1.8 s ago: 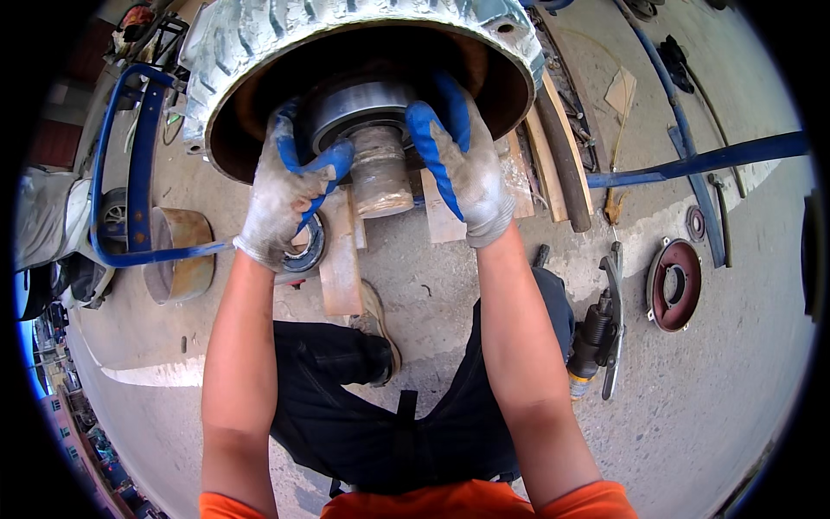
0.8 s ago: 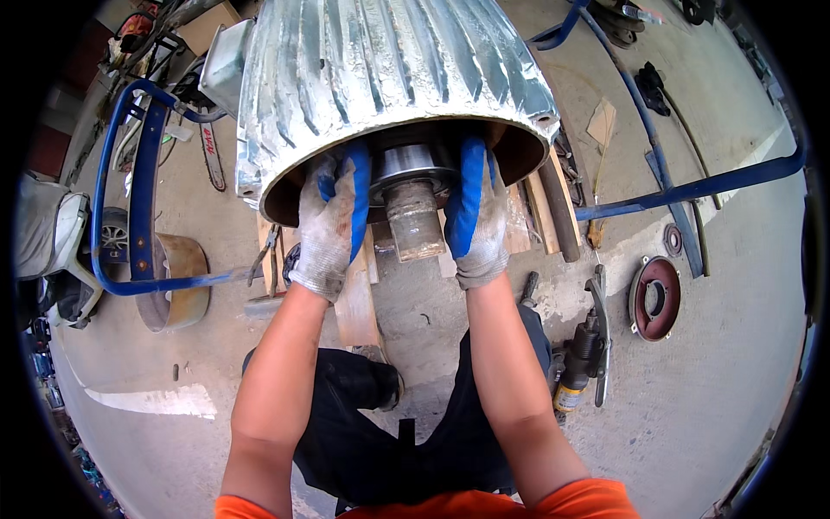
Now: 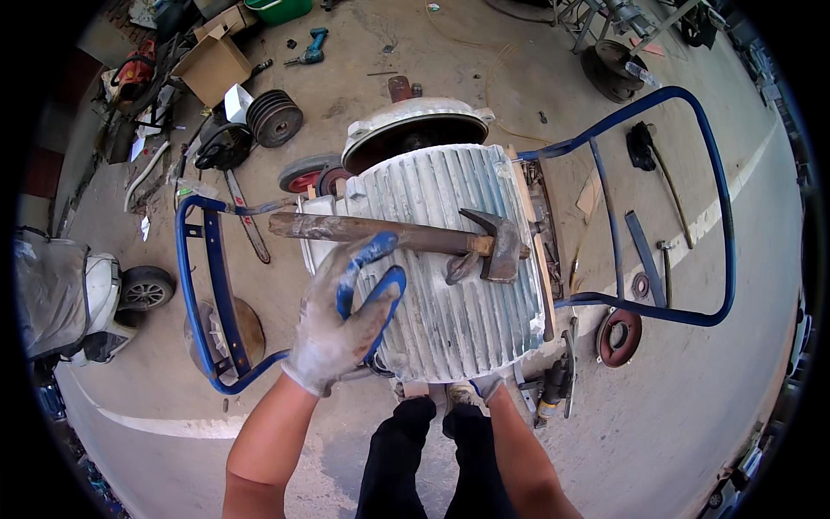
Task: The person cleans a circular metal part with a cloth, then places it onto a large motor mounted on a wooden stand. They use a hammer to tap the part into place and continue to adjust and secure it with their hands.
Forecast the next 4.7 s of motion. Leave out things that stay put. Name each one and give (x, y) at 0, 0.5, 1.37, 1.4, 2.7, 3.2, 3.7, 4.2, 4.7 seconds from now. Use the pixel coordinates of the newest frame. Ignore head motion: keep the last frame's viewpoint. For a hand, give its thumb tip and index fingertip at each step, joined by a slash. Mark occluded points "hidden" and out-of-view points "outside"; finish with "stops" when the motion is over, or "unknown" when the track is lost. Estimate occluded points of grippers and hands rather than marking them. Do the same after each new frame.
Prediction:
rotor shaft with steel bearing: (401, 90) (441, 87) (402, 89) (404, 85) (423, 42) (392, 70) (420, 141) (432, 78) (426, 89)
whitish motor end cover: (418, 122) (412, 125) (407, 117) (408, 114) (413, 133) (435, 142) (402, 135) (379, 144) (359, 163)
left hand: (395, 285)/(384, 244) (428, 100)/(398, 109) (399, 85)/(372, 94) (400, 84)/(372, 95) (405, 119)/(389, 116) (444, 109)/(420, 112) (406, 107)/(378, 107) (377, 101)/(366, 96) (396, 90)/(382, 96)
right hand: (458, 368)/(457, 351) (421, 386)/(413, 372) unknown

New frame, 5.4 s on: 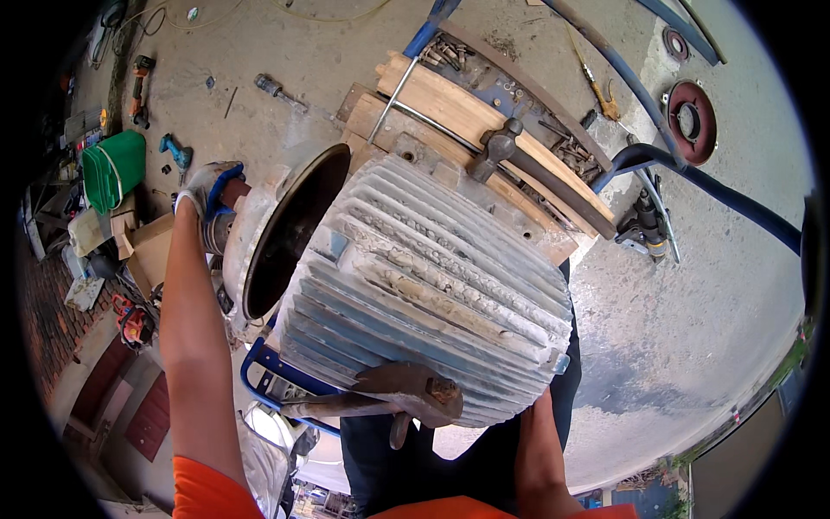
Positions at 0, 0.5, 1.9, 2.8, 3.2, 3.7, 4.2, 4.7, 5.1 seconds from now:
large end shield with red interior: (690, 122) (690, 122) (690, 122) (690, 122) (690, 122) (690, 122) (687, 119) (732, 249) (644, 379)
rotor shaft with steel bearing: (235, 193) (237, 199) (512, 354) (523, 361) stops
whitish motor end cover: (279, 231) (278, 244) (302, 316) (302, 316) hidden hidden hidden hidden hidden
left hand: (239, 191)/(240, 177) (229, 207)/(237, 187) (425, 453)/(426, 431) (510, 372)/(490, 357) (496, 368)/(479, 356) (667, 230)/(652, 211) (648, 148)/(644, 147) (682, 280)/(686, 280) (607, 400)/(604, 395)
right hand: (545, 333)/(526, 319) (549, 346)/(531, 332) (526, 312)/(506, 319) (639, 344)/(634, 343) (685, 362)/(684, 356) (723, 203)/(723, 201) (701, 132)/(701, 144) (740, 222)/(735, 224) (680, 339)/(681, 329)

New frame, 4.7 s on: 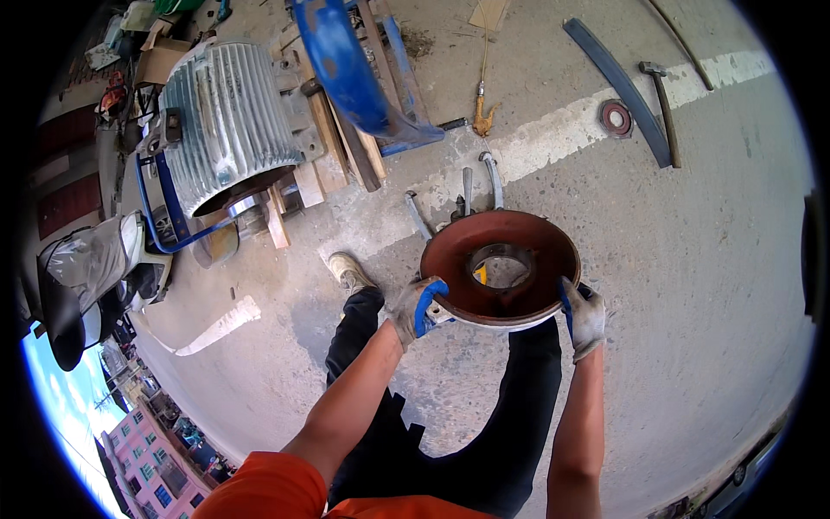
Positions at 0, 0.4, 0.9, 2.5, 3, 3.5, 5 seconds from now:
large end shield with red interior: (499, 269) (313, 314) (261, 280) (233, 231) (239, 229) (233, 227) (244, 250)
left hand: (439, 283)/(443, 287) (311, 347)/(308, 336) (259, 291)/(262, 290) (223, 227)/(239, 225) (221, 224)/(239, 223) (218, 223)/(236, 221) (247, 240)/(259, 229)
right hand: (564, 283)/(564, 291) (391, 333)/(409, 334) (324, 280)/(348, 292) (322, 203)/(323, 182) (337, 214)/(331, 184) (324, 209)/(326, 187) (313, 208)/(334, 185)

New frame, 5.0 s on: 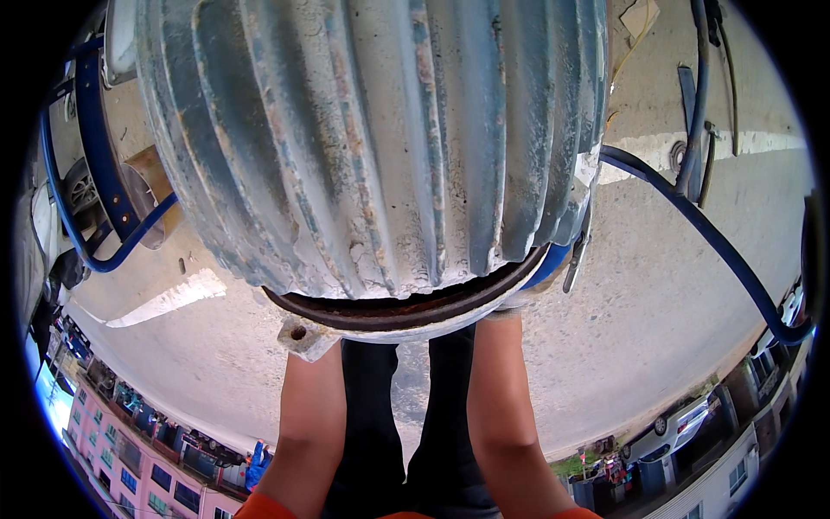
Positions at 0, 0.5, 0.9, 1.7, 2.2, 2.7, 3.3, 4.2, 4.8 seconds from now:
large end shield with red interior: (402, 318) (409, 309) (382, 247) (374, 218) (415, 223) stops
small round bearing cap: (678, 154) (678, 154) (678, 154) (678, 154) (678, 154) (678, 154) (690, 192) (519, 376) (404, 249)
left hand: (279, 236)/(298, 211) (269, 225)/(292, 199) (239, 212)/(268, 184) (249, 234)/(273, 215) (458, 312)/(455, 299) (658, 196)/(660, 178) (692, 190)/(688, 177) (494, 395)/(504, 350) (358, 273)/(337, 243)
right hand: (556, 244)/(565, 203) (548, 245)/(558, 204) (561, 239)/(535, 203) (566, 313)/(549, 291) (656, 371)/(651, 357) (693, 268)/(685, 259) (704, 264)/(698, 255) (498, 348)/(486, 313) (417, 278)/(458, 222)

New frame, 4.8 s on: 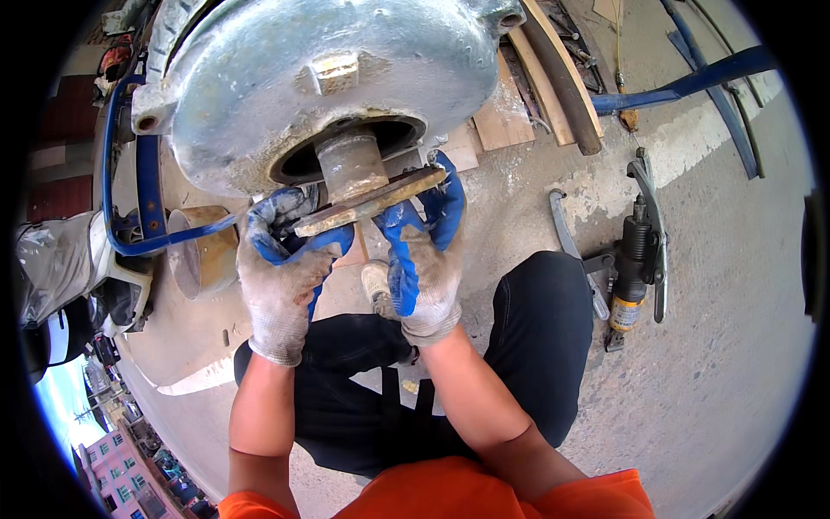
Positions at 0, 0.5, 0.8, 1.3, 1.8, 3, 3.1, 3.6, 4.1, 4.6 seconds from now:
small round bearing cap: (370, 201) (367, 197) (358, 180) (356, 154) (351, 156) (354, 162) (357, 160) (368, 165) hidden hidden
long steel bolts: hidden hidden hidden hidden (536, 152) (574, 130) (482, 174) (388, 206) (408, 262) hidden
left hand: (320, 244)/(296, 201) (301, 245)/(283, 219) (289, 231)/(276, 209) (306, 182)/(351, 166) (293, 177)/(350, 155) (304, 184)/(356, 157) (308, 186)/(359, 158) (315, 200)/(375, 171) (340, 234)/(390, 200) (361, 270)/(405, 255)
right hand: (382, 231)/(441, 164) (406, 214)/(424, 169) (400, 187)/(408, 157) (374, 156)/(389, 140) (516, 154)/(522, 142) (595, 149)/(594, 124) (524, 225)/(521, 188) (410, 258)/(413, 213) (420, 256)/(435, 229) (404, 281)/(439, 265)

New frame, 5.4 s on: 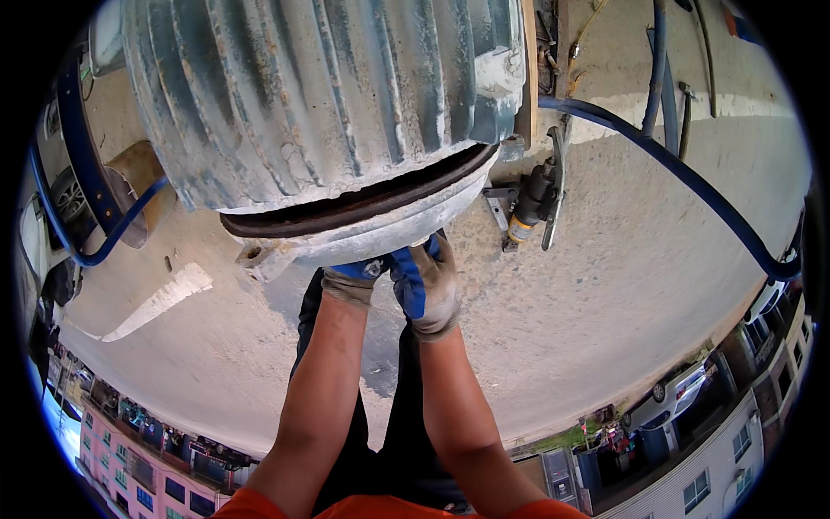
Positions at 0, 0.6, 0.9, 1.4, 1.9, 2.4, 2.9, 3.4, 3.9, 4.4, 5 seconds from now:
small round bearing cap: hidden (375, 220) (360, 218) (312, 260) (319, 281) (373, 233) (376, 221) (347, 194) (360, 204) (424, 226) (479, 247)
long steel bolts: hidden (378, 246) (369, 259) (384, 237) (412, 258) (424, 277) (401, 256) (368, 233) (430, 248) (539, 47) hidden
left hand: (395, 231)/(378, 187) (306, 205)/(354, 171) (299, 224)/(357, 176) (269, 250)/(324, 227) (268, 268)/(328, 248) (339, 217)/(364, 177) (311, 196)/(351, 153) (273, 206)/(347, 156) (290, 203)/(360, 153) (338, 204)/(347, 168) (434, 214)/(470, 212)
right hand: (391, 258)/(389, 231) (378, 247)/(373, 225) (378, 285)/(384, 259) (392, 270)/(394, 259) (414, 287)/(409, 279) (429, 306)/(420, 299) (408, 288)/(403, 279) (383, 266)/(389, 250) (436, 271)/(433, 260) (541, 65)/(545, 71) (517, 267)/(500, 269)

